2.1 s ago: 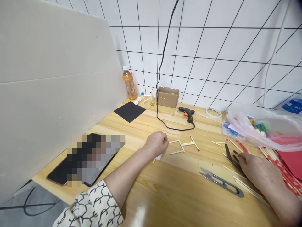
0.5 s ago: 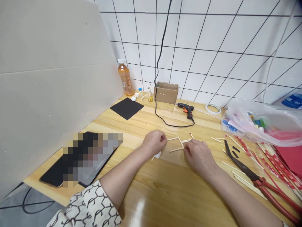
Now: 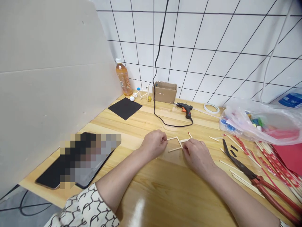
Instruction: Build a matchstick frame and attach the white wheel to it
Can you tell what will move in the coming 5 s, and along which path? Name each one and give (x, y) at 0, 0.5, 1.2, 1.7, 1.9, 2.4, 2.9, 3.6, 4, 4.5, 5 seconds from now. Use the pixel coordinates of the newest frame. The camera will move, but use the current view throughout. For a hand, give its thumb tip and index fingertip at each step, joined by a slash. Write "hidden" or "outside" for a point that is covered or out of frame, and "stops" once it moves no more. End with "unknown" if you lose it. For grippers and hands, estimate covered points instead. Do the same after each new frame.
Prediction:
left hand: (166, 142)/(166, 143) (171, 152)/(170, 154) (174, 154)/(172, 156) (176, 154)/(174, 157) (177, 154)/(174, 157) (177, 154)/(175, 157) (178, 156)/(176, 157) (181, 158)/(179, 159) (170, 145)/(169, 148) (167, 144)/(168, 146) (167, 145)/(170, 147)

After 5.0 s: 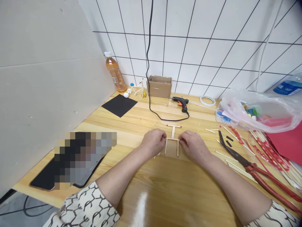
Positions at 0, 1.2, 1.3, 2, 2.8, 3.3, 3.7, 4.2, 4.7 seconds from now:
white bottle-cap wheel with axle: (155, 149) (155, 149) (155, 149) (155, 149) (155, 149) (155, 149) (158, 147) (175, 157) (175, 158)
left hand: (164, 139)/(166, 142) (164, 139)/(168, 138) (165, 140)/(169, 139) (168, 142)/(172, 144) (168, 142)/(172, 143) (160, 140)/(158, 144) (160, 152)/(157, 144) (178, 163)/(177, 156) (173, 162)/(176, 156)
right hand: (181, 140)/(179, 142) (186, 139)/(184, 142) (187, 139)/(184, 142) (187, 141)/(184, 143) (187, 140)/(184, 142) (186, 141)/(184, 144) (189, 142)/(187, 145) (186, 157)/(185, 152) (190, 152)/(189, 157)

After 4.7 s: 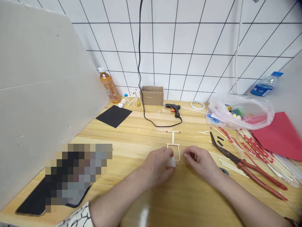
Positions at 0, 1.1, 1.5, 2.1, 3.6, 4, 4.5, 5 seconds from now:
matchstick frame: (173, 144) (173, 145) (173, 144) (173, 146) (169, 144) (170, 143) (168, 140) (168, 139)
white bottle-cap wheel with axle: (171, 162) (177, 166) (177, 166) (177, 166) (177, 166) (177, 166) (179, 176) (176, 174)
left hand: (170, 167)/(172, 161) (171, 150)/(166, 155) (168, 154)/(166, 157) (169, 154)/(166, 157) (170, 155)/(163, 162) (175, 156)/(172, 157) (171, 152)/(169, 153) (169, 150)/(167, 152)
right hand: (185, 155)/(184, 160) (181, 152)/(183, 158) (182, 152)/(182, 158) (183, 153)/(182, 158) (180, 154)/(179, 152) (182, 156)/(181, 152) (188, 176)/(178, 171) (182, 177)/(174, 172)

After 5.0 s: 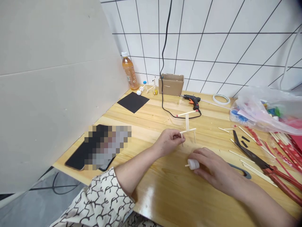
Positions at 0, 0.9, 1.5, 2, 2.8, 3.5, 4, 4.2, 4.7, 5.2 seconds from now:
matchstick frame: (188, 130) (190, 129) (192, 135) (192, 135) (192, 135) (189, 136) stops
white bottle-cap wheel with axle: (193, 164) (189, 149) (189, 149) (189, 149) (189, 149) (189, 149) (189, 149) (189, 150) (193, 150) (194, 149)
left hand: (187, 140)/(184, 142) (187, 138)/(186, 141) (186, 141)/(184, 145) (185, 142)/(184, 146) (186, 143)/(185, 146) (185, 146)/(185, 142) (185, 146)/(185, 144) (186, 145)/(186, 143) (188, 148)/(185, 146) (188, 149)/(186, 146)
right hand: (197, 169)/(189, 162) (200, 143)/(199, 141) (197, 146)/(197, 150) (196, 146)/(196, 151) (196, 148)/(197, 153) (194, 149)/(195, 153) (194, 150)/(194, 155) (194, 151)/(195, 155) stops

